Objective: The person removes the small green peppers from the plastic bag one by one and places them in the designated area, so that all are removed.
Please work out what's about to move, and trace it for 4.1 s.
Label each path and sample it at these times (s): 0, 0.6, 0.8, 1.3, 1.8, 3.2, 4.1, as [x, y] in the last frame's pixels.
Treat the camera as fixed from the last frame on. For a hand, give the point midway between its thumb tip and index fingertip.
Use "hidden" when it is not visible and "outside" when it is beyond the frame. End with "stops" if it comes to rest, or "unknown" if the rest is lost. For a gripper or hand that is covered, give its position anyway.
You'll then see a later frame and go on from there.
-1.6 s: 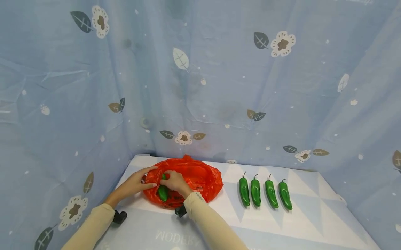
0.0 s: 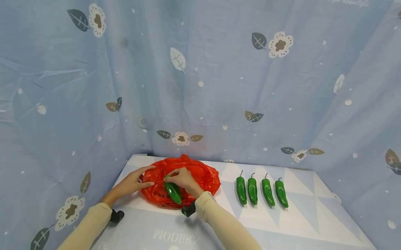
small green pepper: [173, 191] [176, 192] [177, 192] [183, 189] [191, 186] [220, 185] [240, 189]
right hand: [163, 180] [168, 179] [169, 178] [176, 175] [184, 172] [215, 172] [236, 173]

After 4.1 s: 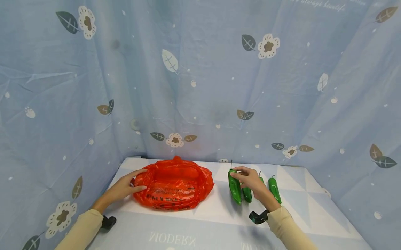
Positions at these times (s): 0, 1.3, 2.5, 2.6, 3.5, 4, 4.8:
small green pepper: [234, 187] [264, 194] [288, 199] [289, 199] [288, 195] stops
right hand: [230, 172] [261, 178] [285, 183] stops

